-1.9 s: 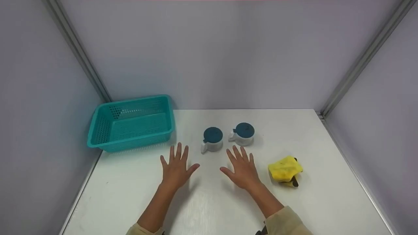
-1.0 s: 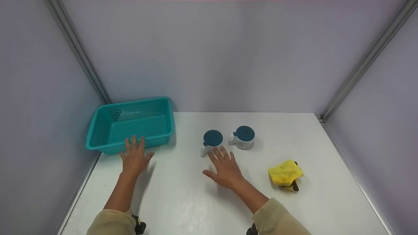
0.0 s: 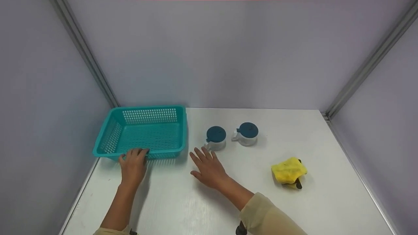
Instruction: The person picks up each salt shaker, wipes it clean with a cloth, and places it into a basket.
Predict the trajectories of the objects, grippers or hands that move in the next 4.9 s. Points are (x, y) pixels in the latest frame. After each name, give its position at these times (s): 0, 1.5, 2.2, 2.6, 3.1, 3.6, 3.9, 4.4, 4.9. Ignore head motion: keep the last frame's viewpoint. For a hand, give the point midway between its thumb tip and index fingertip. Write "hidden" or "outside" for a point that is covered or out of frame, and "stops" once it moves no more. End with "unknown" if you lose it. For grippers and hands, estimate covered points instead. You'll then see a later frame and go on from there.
teal plastic basket: (142, 133) (146, 139) (146, 140) (145, 138) (148, 140) stops
left hand: (146, 153) (149, 163) (145, 164) (145, 164) (141, 166) (141, 166) (141, 166) (143, 163) (155, 158)
right hand: (190, 162) (185, 165) (180, 164) (180, 163) (185, 162) (185, 162) (185, 162) (185, 162) (215, 151)

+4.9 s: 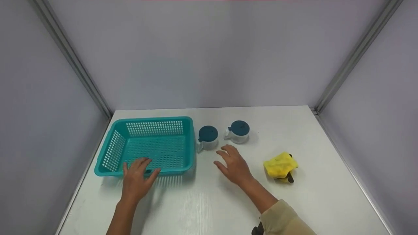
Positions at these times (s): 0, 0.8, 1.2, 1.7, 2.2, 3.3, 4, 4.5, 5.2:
salt shaker with blue lid: (208, 138) (208, 138) (208, 138) (208, 138) (208, 138) (210, 137) (211, 146) (215, 153) (217, 156)
yellow cloth: (281, 166) (281, 166) (275, 166) (273, 165) (273, 165) (273, 162) (273, 163) (267, 163) (266, 166)
left hand: (155, 165) (186, 160) (201, 160) (209, 163) (217, 156) (199, 144) (204, 149) (207, 155) (208, 158)
right hand: (215, 156) (269, 160) (270, 163) (271, 163) (270, 164) (270, 164) (270, 163) (266, 165) (264, 169)

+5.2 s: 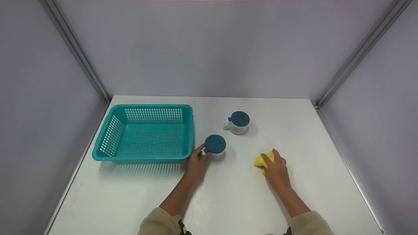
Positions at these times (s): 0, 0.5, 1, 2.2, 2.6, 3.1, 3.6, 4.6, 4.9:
salt shaker with blue lid: (215, 147) (215, 147) (215, 147) (216, 150) (217, 151) (224, 151) (222, 146) (219, 145) (219, 144)
yellow cloth: (263, 161) (264, 163) (262, 165) (261, 166) (260, 166) (261, 166) (258, 162) (238, 156) (235, 158)
right hand: (262, 161) (262, 165) (259, 165) (258, 165) (258, 165) (260, 166) (255, 161) (234, 153) (231, 157)

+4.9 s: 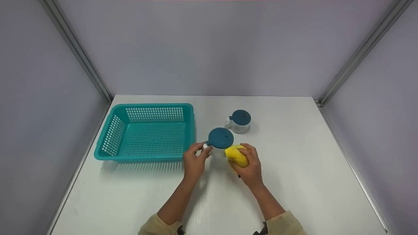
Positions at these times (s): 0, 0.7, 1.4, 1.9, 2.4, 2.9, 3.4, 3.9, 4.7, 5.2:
yellow cloth: (236, 156) (230, 162) (233, 161) (242, 156) (240, 155) (233, 158) (226, 161) (222, 163) stops
right hand: (233, 155) (227, 162) (230, 161) (238, 151) (237, 151) (229, 155) (222, 161) (220, 164) (222, 159) (222, 163)

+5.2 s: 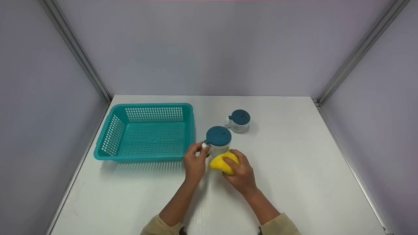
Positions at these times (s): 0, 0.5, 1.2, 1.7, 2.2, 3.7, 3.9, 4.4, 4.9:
salt shaker with blue lid: (218, 141) (220, 143) (224, 146) (225, 148) (225, 148) (224, 148) (223, 146) (222, 146) (226, 149)
yellow cloth: (223, 163) (237, 158) (243, 152) (243, 153) (243, 155) (242, 150) (240, 149) (242, 150) (244, 146)
left hand: (207, 144) (208, 146) (212, 149) (213, 148) (214, 148) (212, 150) (211, 149) (210, 149) (214, 152)
right hand: (222, 162) (233, 153) (242, 146) (241, 147) (243, 148) (245, 143) stops

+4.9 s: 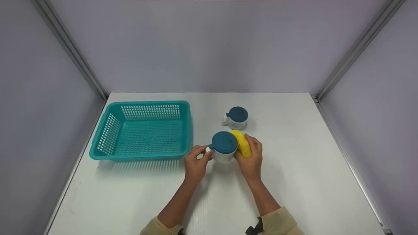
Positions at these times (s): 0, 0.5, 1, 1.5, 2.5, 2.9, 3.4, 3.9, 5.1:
salt shaker with blue lid: (224, 146) (222, 146) (222, 147) (220, 147) (224, 147) (222, 145) (216, 141) (212, 139) (213, 137)
yellow cloth: (242, 143) (240, 144) (246, 141) (236, 143) (243, 145) (240, 147) (236, 150) (230, 154) (226, 154)
left hand: (212, 149) (209, 149) (210, 150) (210, 150) (211, 149) (209, 147) (204, 143) stops
right hand: (240, 142) (236, 146) (243, 142) (234, 146) (239, 144) (237, 145) (234, 151) (227, 157) (223, 156)

